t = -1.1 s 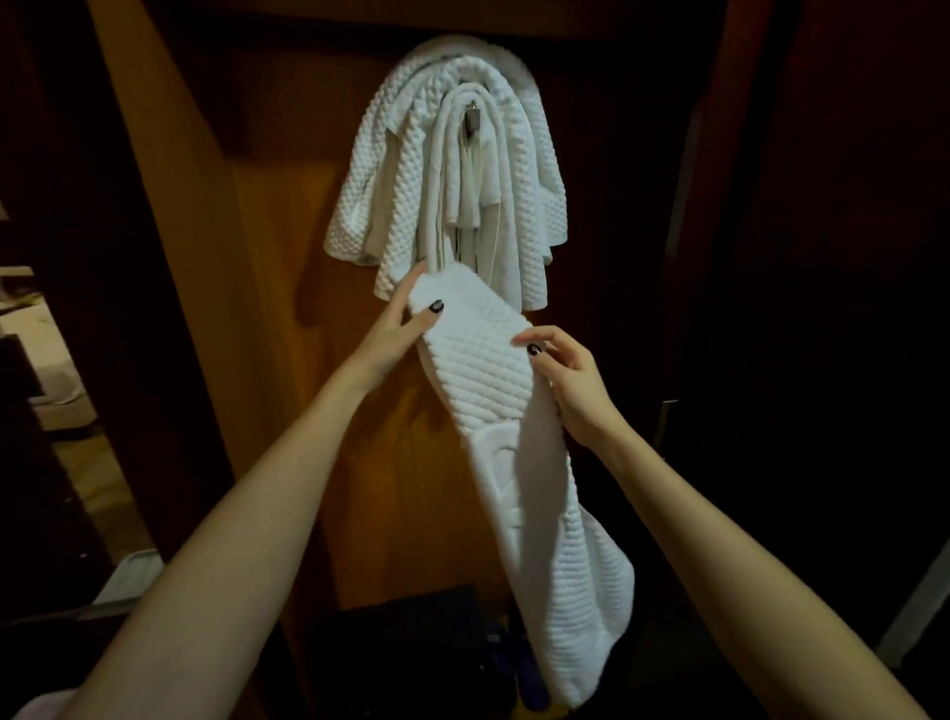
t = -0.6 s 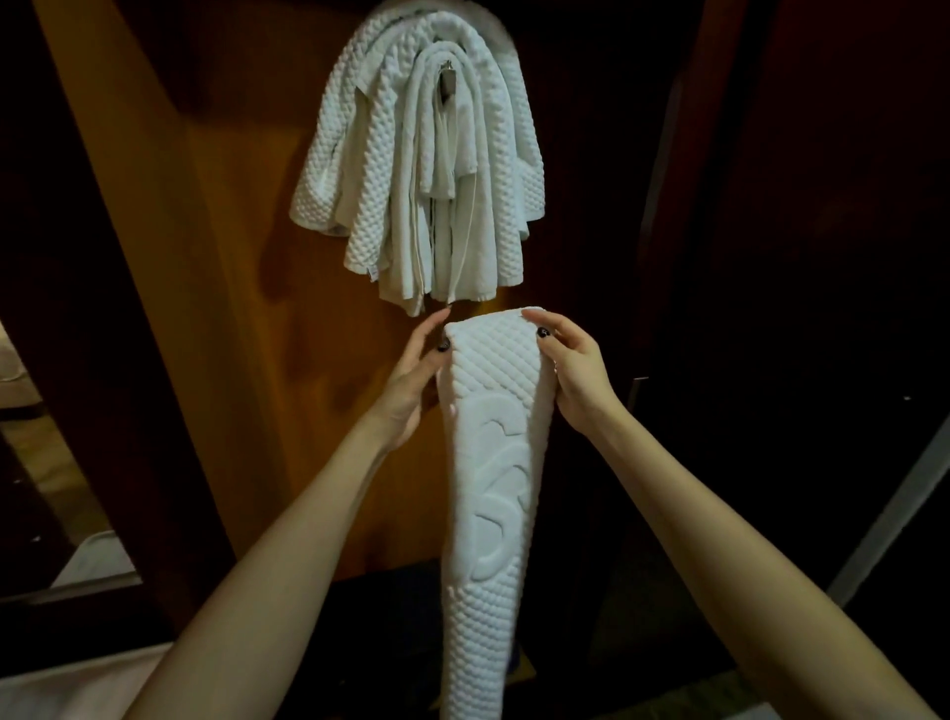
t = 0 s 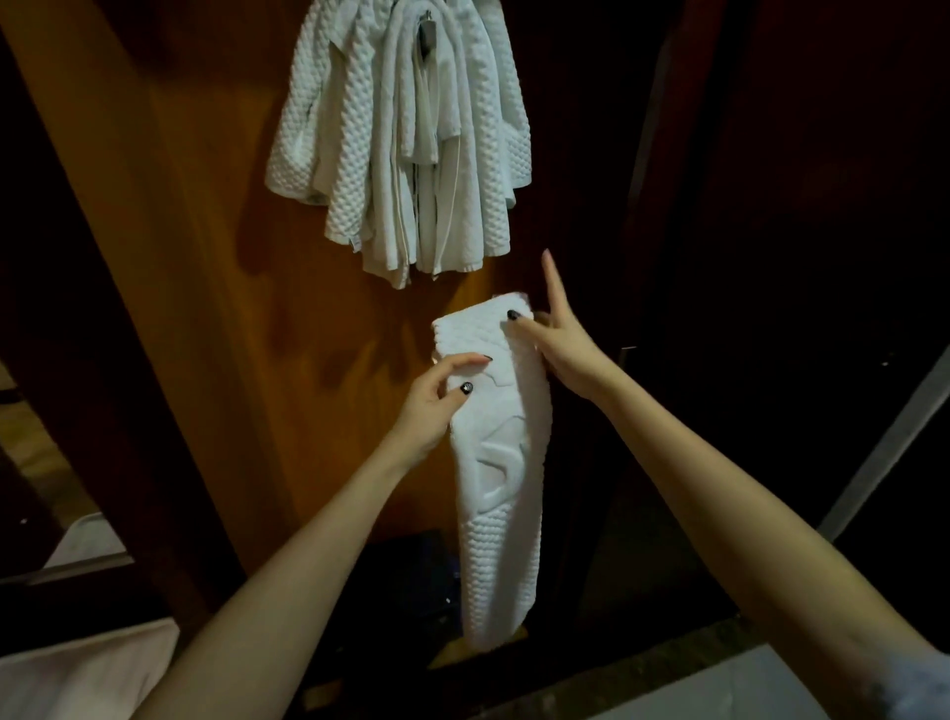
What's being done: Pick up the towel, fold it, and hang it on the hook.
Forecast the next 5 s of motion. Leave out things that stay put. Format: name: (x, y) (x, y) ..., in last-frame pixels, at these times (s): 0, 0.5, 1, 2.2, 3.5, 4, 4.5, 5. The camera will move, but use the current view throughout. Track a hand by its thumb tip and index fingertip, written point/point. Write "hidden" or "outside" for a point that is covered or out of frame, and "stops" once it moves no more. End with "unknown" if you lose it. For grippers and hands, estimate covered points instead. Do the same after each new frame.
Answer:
white textured towel: (500, 430) (498, 406) (479, 325) (464, 206) outside outside outside outside
left hand: (470, 385)/(486, 360) (453, 364)/(451, 317) (454, 332)/(469, 296) (411, 202)/(432, 192) outside outside outside (363, 26)/outside
right hand: (505, 321)/(541, 257) (519, 357)/(536, 295) (461, 398)/(490, 334) (479, 266)/(471, 232) outside (498, 28)/outside outside (475, 28)/outside

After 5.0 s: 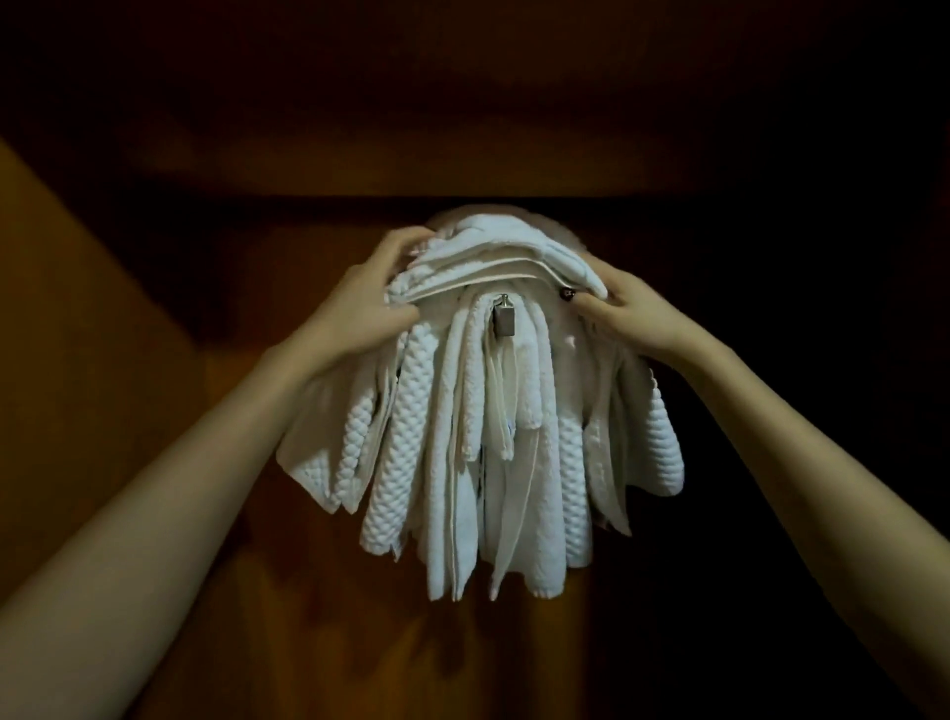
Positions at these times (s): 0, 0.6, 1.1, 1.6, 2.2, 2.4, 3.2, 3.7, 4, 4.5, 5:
white textured towel: (497, 249) (507, 251) (525, 248) (553, 235) (541, 223) (544, 224) (515, 216) (497, 202) (486, 217) (497, 231) (499, 231)
left hand: (421, 317)/(437, 239) (420, 359)/(399, 304) (462, 308)/(454, 231) (512, 266)/(537, 196) (482, 223)/(531, 183) (484, 226)/(533, 188) (482, 251)/(490, 205) (448, 227)/(465, 211) (454, 245)/(464, 205) (402, 296)/(412, 271) (413, 375)/(402, 329)
right hand: (567, 300)/(549, 251) (611, 361)/(628, 289) (614, 386)/(632, 345) (615, 387)/(646, 364) (650, 350)/(605, 318) (640, 340)/(619, 320) (561, 270)/(546, 228) (543, 232)/(527, 224) (519, 218)/(496, 209) (579, 262)/(554, 259) (592, 358)/(601, 316)

